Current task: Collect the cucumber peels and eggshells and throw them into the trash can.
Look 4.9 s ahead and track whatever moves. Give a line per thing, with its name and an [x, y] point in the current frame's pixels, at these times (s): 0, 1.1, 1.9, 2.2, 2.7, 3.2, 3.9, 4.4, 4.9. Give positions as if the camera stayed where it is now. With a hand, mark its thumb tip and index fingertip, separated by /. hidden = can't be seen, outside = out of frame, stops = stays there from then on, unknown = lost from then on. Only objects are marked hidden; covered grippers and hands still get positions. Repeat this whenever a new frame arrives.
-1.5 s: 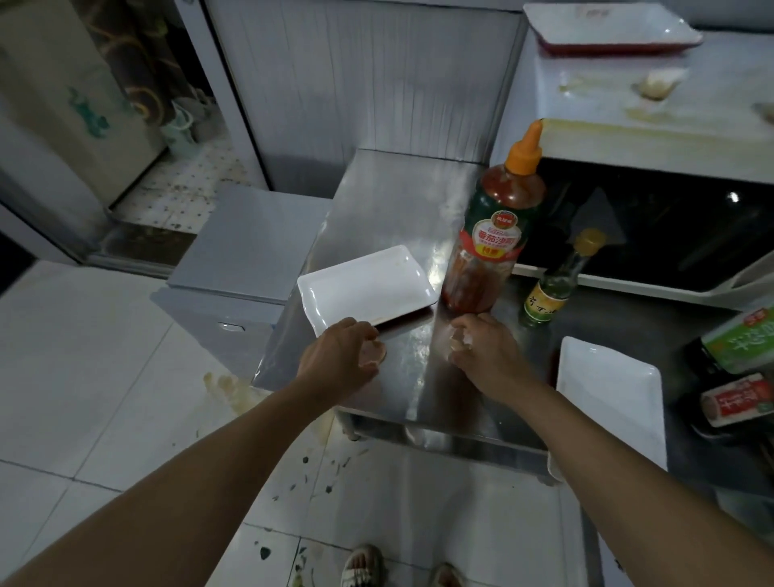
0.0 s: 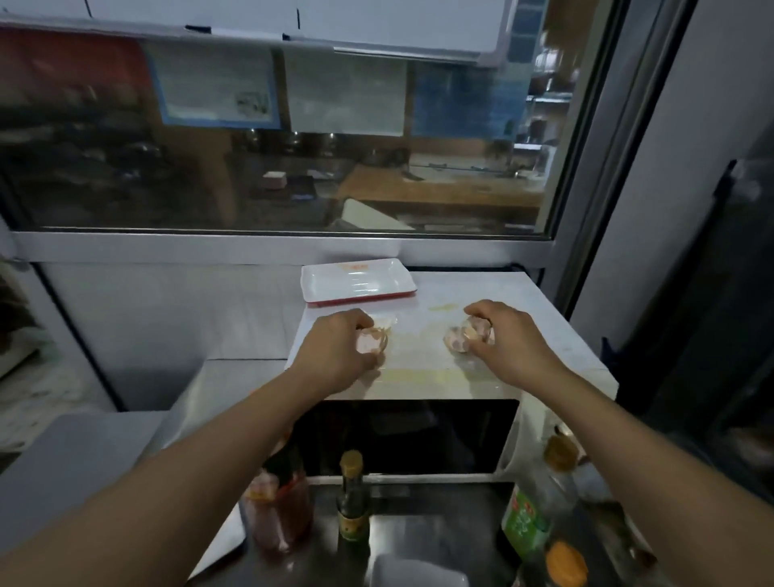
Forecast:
broken eggshells: [371, 341] [387, 327] [385, 326] [388, 324] [410, 337] [432, 408] hidden hidden hidden
broken eggshells: [475, 329] [452, 332] [451, 331] [454, 331] [472, 342] [511, 434] hidden hidden hidden
left hand: [382, 351]/[372, 318] [390, 332]/[390, 306] [390, 340]/[384, 310] [394, 338]/[388, 307] [422, 350]/[411, 318] [437, 436]/[443, 383] unknown
right hand: [466, 339]/[464, 306] [444, 342]/[444, 315] [447, 336]/[444, 314] [449, 336]/[447, 313] [462, 347]/[463, 317] [489, 440]/[502, 393] unknown

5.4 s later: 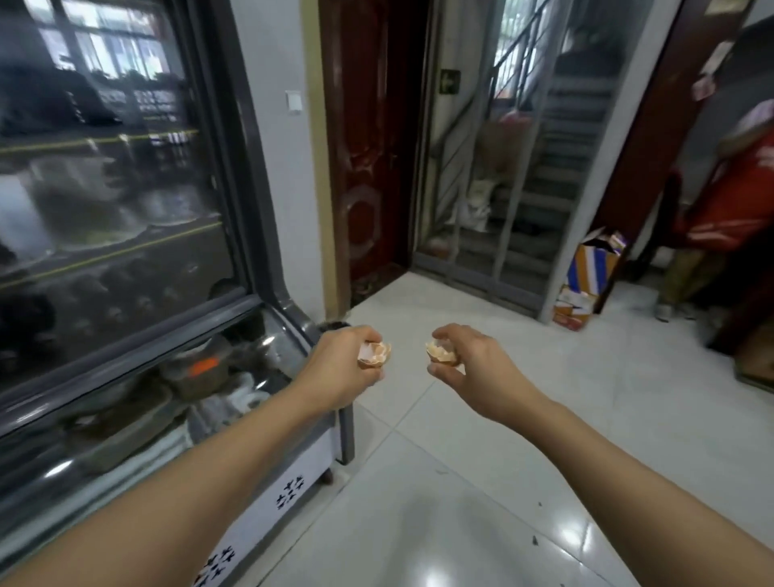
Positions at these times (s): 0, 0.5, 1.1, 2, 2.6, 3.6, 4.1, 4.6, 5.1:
broken eggshells: [373, 353] [470, 263] [476, 219] [444, 178] [392, 175] [348, 188] [347, 238] [349, 291] [349, 309]
broken eggshells: [440, 351] [512, 263] [505, 212] [457, 171] [401, 167] [345, 180] [344, 231] [347, 283] [346, 304]
left hand: [385, 369]/[383, 335] [477, 275]/[471, 255] [476, 230]/[470, 218] [437, 193]/[430, 188] [382, 196]/[372, 193] [340, 222]/[330, 222] [342, 266]/[334, 269] [345, 315]/[336, 317] [342, 333]/[334, 334]
right hand: [426, 361]/[431, 330] [502, 269]/[504, 253] [496, 221]/[492, 212] [447, 187]/[440, 181] [387, 190]/[379, 186] [335, 216]/[328, 216] [339, 262]/[332, 262] [342, 310]/[334, 311] [340, 330]/[331, 332]

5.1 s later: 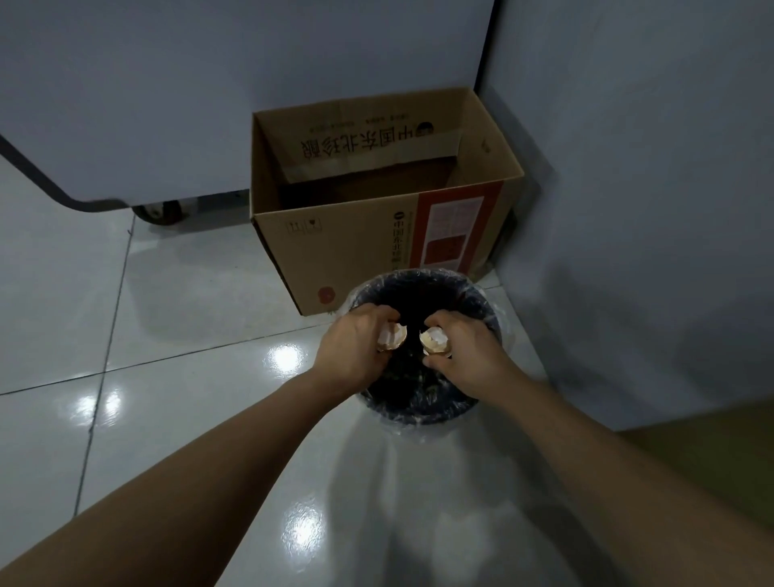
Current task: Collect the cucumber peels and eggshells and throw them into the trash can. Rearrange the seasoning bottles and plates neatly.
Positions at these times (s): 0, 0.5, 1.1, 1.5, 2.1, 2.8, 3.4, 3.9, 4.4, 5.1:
broken eggshells: [434, 340] [438, 375] [438, 375] [438, 375] hidden hidden hidden hidden hidden hidden
left hand: [389, 348]/[397, 313] [378, 345]/[382, 294] unknown
right hand: [421, 358]/[424, 317] [429, 347]/[430, 297] unknown

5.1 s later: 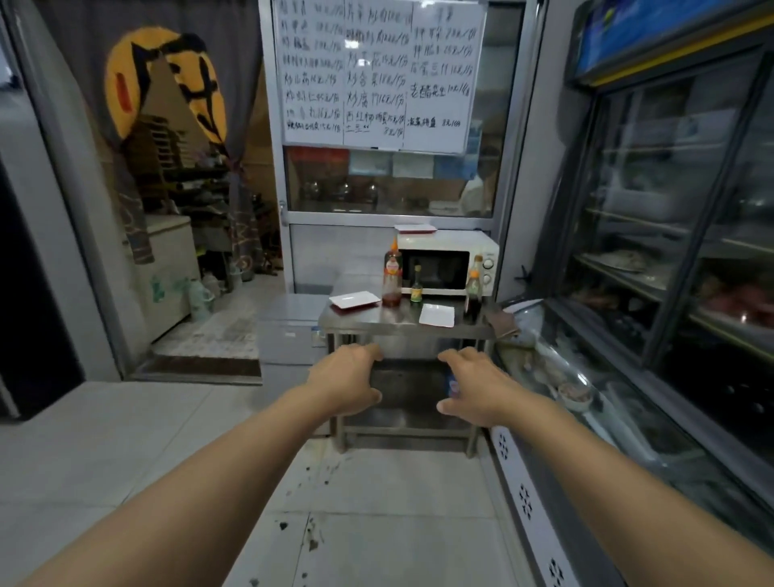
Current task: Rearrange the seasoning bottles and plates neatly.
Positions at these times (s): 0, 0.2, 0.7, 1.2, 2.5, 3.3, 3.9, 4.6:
green-label sauce bottle with brown cap: [476, 272] [476, 272] [476, 272] [476, 272] [476, 272] [475, 276] [478, 282] [453, 262]
red-label dark sauce bottle with orange cap: [472, 297] [472, 297] [472, 297] [472, 297] [472, 297] [485, 290] [491, 289] [479, 272]
left hand: [381, 393]/[383, 356] [377, 343]/[380, 314] [386, 301]/[387, 280] [400, 283]/[400, 271] [444, 289]/[446, 281] [470, 283]/[471, 274] [478, 288]/[480, 279] [457, 266]/[452, 260]
right hand: [435, 400]/[437, 350] [423, 353]/[432, 315] [422, 301]/[429, 278] [431, 285]/[438, 270] [464, 292]/[480, 288] [479, 287]/[489, 282] [485, 285]/[496, 280] [473, 269]/[482, 263]

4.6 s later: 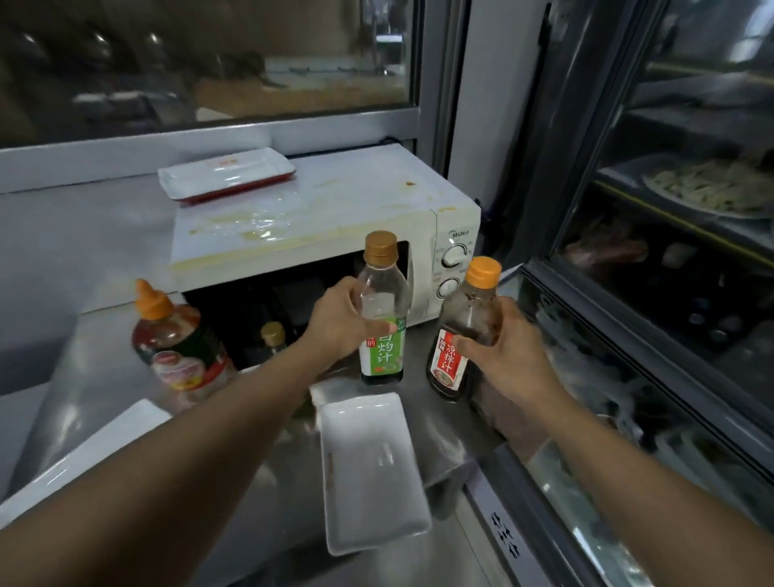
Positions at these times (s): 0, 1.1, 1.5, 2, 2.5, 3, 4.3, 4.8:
green-label sauce bottle with brown cap: [381, 312] outside outside outside outside [20, 254] [83, 263] [102, 255]
red-label dark sauce bottle with orange cap: [464, 330] outside outside outside [53, 275] [125, 268] [183, 266] [197, 254]
left hand: [395, 327]/[371, 296] outside outside outside outside [52, 268]/[29, 249] [102, 276]/[90, 260] [123, 269]/[104, 252]
right hand: [454, 338]/[474, 304] outside outside outside [54, 279]/[76, 249] [127, 275]/[147, 248] [169, 299]/[204, 290] [188, 288]/[213, 280]

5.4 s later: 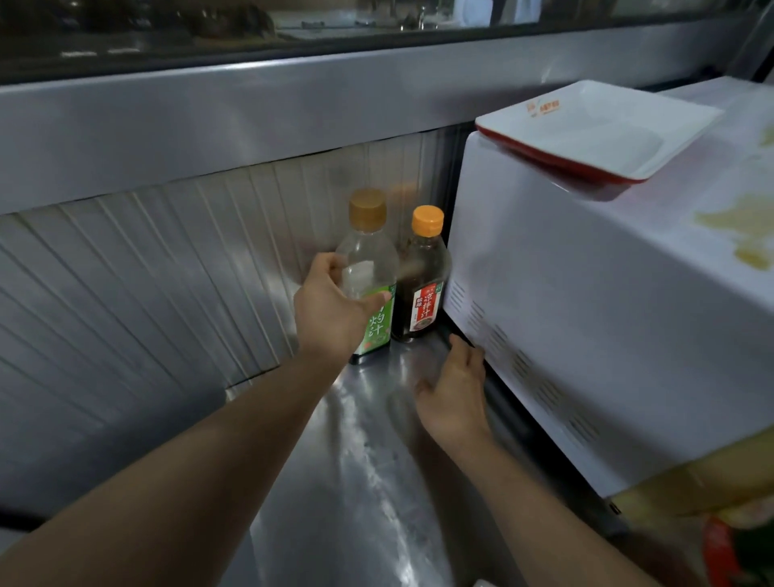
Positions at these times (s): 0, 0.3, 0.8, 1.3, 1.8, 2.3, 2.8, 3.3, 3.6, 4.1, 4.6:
large ketchup squeeze bottle with orange nozzle: [738, 551] [738, 551] [738, 551] [738, 551] [738, 551] [738, 551] [746, 563] [751, 560] [769, 564] outside outside
left hand: [388, 292]/[352, 265] [371, 316]/[333, 283] [370, 340]/[342, 320] [352, 397]/[322, 337] [422, 530]/[393, 407] outside/[682, 497] outside outside outside unknown
right hand: [422, 380]/[451, 333] [416, 384]/[448, 334] [424, 397]/[451, 343] [411, 450]/[442, 372] outside/[558, 415] unknown

